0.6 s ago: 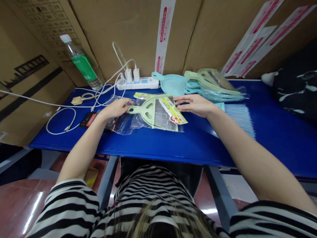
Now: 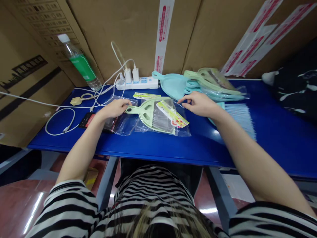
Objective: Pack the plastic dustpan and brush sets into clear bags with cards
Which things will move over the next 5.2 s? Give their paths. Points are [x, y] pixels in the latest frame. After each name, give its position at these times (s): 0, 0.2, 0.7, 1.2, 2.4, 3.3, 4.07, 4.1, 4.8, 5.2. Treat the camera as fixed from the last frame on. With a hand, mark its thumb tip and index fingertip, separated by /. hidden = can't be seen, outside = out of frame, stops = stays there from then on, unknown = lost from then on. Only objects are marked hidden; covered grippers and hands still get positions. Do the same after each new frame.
yellow and white label card: [172, 114] [172, 114] [175, 111] [171, 111] [175, 109] [167, 111] [164, 113] [165, 113] [162, 116] [161, 116]
right hand: [180, 108]/[175, 107] [174, 112]/[172, 109] [174, 113]/[178, 106] [170, 114]/[175, 108] [175, 110]/[169, 106] [169, 114]/[163, 110] [170, 117]/[161, 112] stops

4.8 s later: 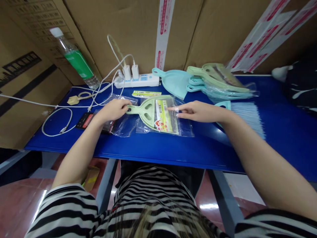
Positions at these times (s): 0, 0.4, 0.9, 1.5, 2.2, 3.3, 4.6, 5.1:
green dustpan and brush set in clear bag: [155, 114] [155, 114] [155, 113] [155, 114] [155, 114] [161, 117] [165, 113] [165, 112]
left hand: [126, 107]/[131, 110] [126, 107]/[131, 110] [125, 108]/[132, 109] [125, 107]/[131, 110] [125, 107]/[132, 109] [149, 134]/[157, 140] [144, 139]/[148, 139] [146, 130]/[141, 135]
right hand: [174, 117]/[163, 114] [172, 117]/[163, 114] [172, 117]/[162, 113] [173, 116]/[164, 110] [181, 107]/[178, 104] [190, 113]/[185, 112] [186, 129]/[189, 126] [180, 126]/[185, 126]

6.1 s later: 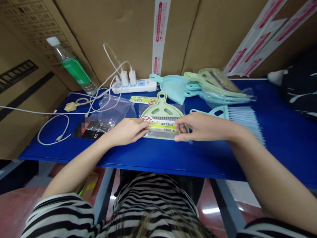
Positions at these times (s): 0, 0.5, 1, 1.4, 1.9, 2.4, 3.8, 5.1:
left hand: [148, 130]/[144, 133] [147, 128]/[146, 131] [141, 128]/[148, 128] [142, 127]/[145, 128] [140, 127]/[145, 128] [141, 127]/[147, 127] [142, 128]/[144, 130] [146, 127]/[148, 132]
right hand: [172, 139]/[181, 136] [180, 131]/[182, 134] [182, 129]/[180, 130] [179, 129]/[177, 129] [180, 129]/[176, 129] [183, 128]/[177, 130] stops

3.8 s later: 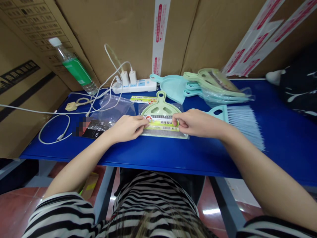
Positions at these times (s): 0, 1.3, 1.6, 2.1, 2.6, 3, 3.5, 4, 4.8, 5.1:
left hand: [142, 127]/[144, 129] [146, 126]/[148, 131] [143, 127]/[157, 128] [143, 127]/[158, 127] [145, 127]/[158, 128] [142, 126]/[152, 128] [136, 124]/[144, 127] [142, 124]/[140, 127] [138, 122]/[140, 122] [139, 123]/[139, 123]
right hand: [182, 126]/[177, 128] [183, 126]/[178, 129] [183, 126]/[180, 129] [174, 125]/[172, 128] [164, 125]/[165, 126] [177, 125]/[179, 126] [184, 125]/[184, 128] [185, 128]/[183, 128] [185, 126]/[182, 127] [184, 125]/[181, 126]

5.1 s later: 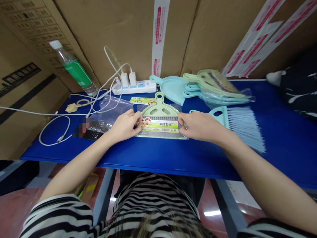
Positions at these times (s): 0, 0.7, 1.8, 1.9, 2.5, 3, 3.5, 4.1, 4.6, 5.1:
left hand: [138, 125]/[139, 124] [148, 131]/[158, 129] [133, 126]/[142, 129] [132, 126]/[140, 129] [139, 125]/[138, 125] [137, 125]/[139, 126] [138, 124]/[138, 124] [148, 132]/[158, 128] [139, 127]/[149, 129] [136, 125]/[140, 128]
right hand: [184, 127]/[181, 127] [163, 125]/[161, 121] [184, 127]/[181, 126] [183, 127]/[181, 125] [183, 126]/[182, 126] [184, 127]/[182, 128] [183, 125]/[183, 127] [162, 125]/[166, 126] [174, 125]/[179, 126] [182, 127]/[185, 126]

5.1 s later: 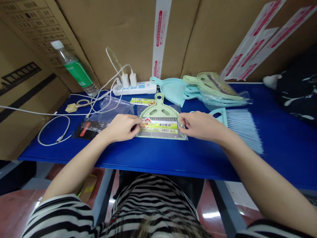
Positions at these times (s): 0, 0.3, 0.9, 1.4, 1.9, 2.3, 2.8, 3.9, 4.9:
left hand: [137, 126]/[140, 128] [140, 126]/[138, 127] [138, 126]/[138, 124] [139, 126]/[138, 125] [138, 126]/[138, 125] [138, 126]/[138, 125] [138, 126]/[138, 125] [137, 127]/[137, 125] [144, 128]/[142, 128]
right hand: [183, 128]/[185, 128] [184, 129]/[184, 129] [184, 129]/[184, 128] [185, 128]/[185, 128] [180, 126]/[185, 128] [184, 128]/[185, 129] [184, 129]/[184, 129] [184, 129]/[184, 129] [189, 120]/[180, 120]

